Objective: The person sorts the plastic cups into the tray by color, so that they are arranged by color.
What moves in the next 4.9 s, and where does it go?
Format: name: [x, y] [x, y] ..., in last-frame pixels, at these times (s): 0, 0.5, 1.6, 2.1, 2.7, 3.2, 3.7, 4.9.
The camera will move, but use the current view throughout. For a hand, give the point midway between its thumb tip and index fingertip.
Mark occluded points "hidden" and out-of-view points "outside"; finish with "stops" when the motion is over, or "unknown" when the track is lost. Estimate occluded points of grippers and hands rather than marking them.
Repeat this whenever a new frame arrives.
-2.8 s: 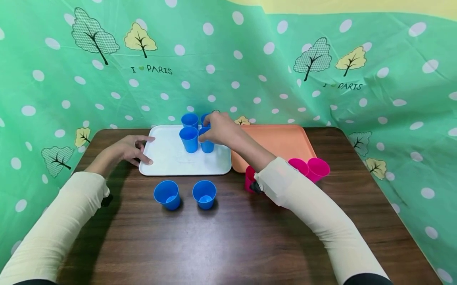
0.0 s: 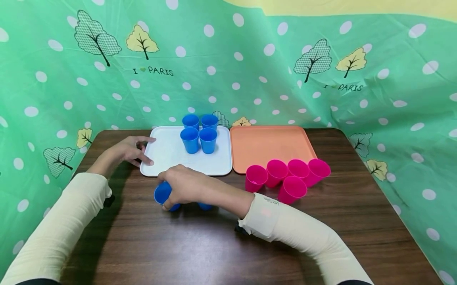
blue plastic cup: [166, 196] [170, 188] [185, 162] [186, 159] stops
blue plastic cup: [206, 205] [206, 205] [206, 205] [206, 205] [206, 205] [206, 205] [206, 205] [203, 196]
right hand: [166, 197] [170, 188] [186, 158] [187, 155] [188, 153] [194, 155] [196, 163] [199, 194]

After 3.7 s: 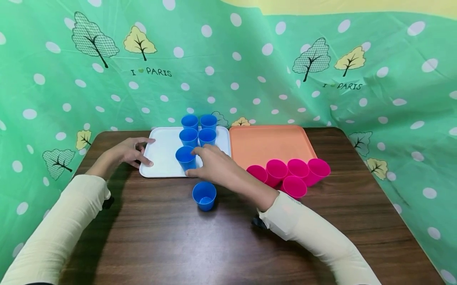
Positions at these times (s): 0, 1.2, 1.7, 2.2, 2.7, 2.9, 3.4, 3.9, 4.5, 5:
blue plastic cup: [204, 196] [202, 197] [202, 196] [205, 185] [208, 169] [207, 164] [206, 160] stops
right hand: [195, 164] [198, 194] [201, 196] [206, 184] [208, 168] [207, 162] [206, 158] [207, 157] [208, 155] [217, 155]

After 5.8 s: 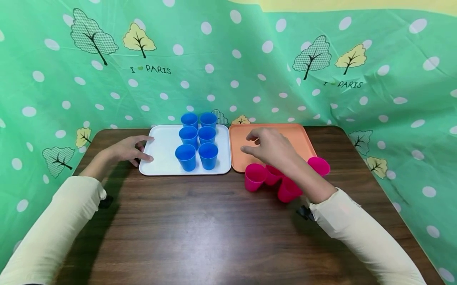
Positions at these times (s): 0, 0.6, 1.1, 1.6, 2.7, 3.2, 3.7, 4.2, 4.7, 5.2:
left hand: [158, 149] [154, 145] [154, 142] [161, 146] [220, 173] [235, 178] [249, 175] [265, 174] [269, 176] [269, 178]
right hand: [252, 145] [281, 143] [312, 136] [330, 138] [318, 148] [315, 150] stops

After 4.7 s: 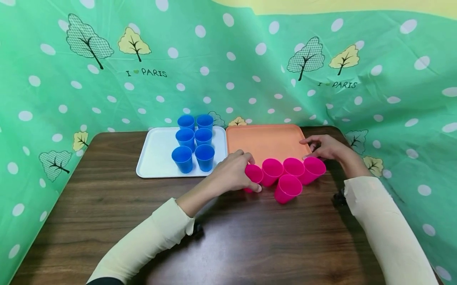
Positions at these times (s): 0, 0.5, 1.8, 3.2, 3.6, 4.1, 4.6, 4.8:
pink plastic cup: [253, 178] [254, 178] [251, 157] [254, 145] [252, 139] [250, 132] [248, 129] [248, 128]
left hand: [265, 177] [265, 178] [264, 154] [265, 138] [262, 133] [260, 126] [258, 123] [257, 122]

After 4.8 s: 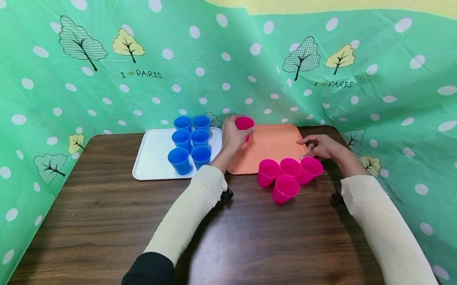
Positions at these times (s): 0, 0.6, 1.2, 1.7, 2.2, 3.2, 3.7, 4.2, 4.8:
left hand: [254, 122] [254, 123] [254, 119] [259, 119] [270, 129] [285, 159] [283, 169] [282, 172] [283, 167]

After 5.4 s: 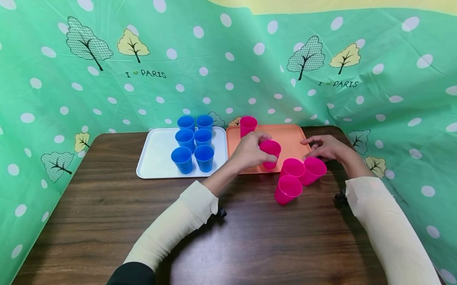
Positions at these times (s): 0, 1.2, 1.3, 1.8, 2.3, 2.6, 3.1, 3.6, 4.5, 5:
pink plastic cup: [270, 154] [267, 148] [267, 146] [267, 142] [268, 137] [269, 135] [268, 134] [268, 131] stops
left hand: [281, 149] [276, 142] [276, 141] [274, 147] [274, 148] [275, 146] [274, 150] [284, 149] [287, 150] [302, 155]

